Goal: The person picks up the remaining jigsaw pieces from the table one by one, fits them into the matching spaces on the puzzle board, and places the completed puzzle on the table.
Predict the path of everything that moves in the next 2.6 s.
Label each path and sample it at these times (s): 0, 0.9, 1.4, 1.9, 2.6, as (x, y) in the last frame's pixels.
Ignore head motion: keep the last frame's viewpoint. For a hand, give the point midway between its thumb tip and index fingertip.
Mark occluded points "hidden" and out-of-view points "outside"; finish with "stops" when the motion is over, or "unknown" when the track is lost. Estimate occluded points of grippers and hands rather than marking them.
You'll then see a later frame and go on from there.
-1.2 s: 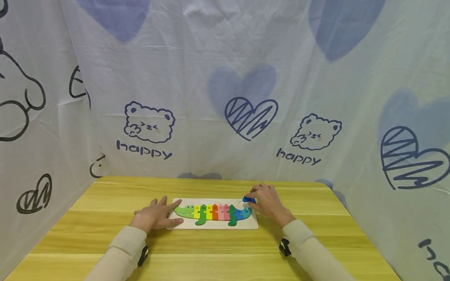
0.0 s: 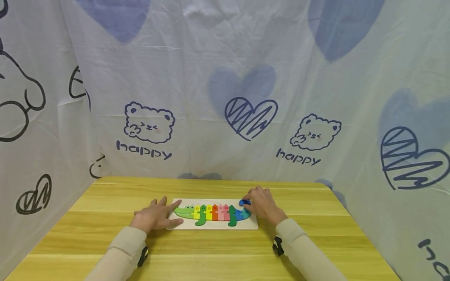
right hand: (240, 200) (242, 200) (246, 198) (248, 198) (251, 198)

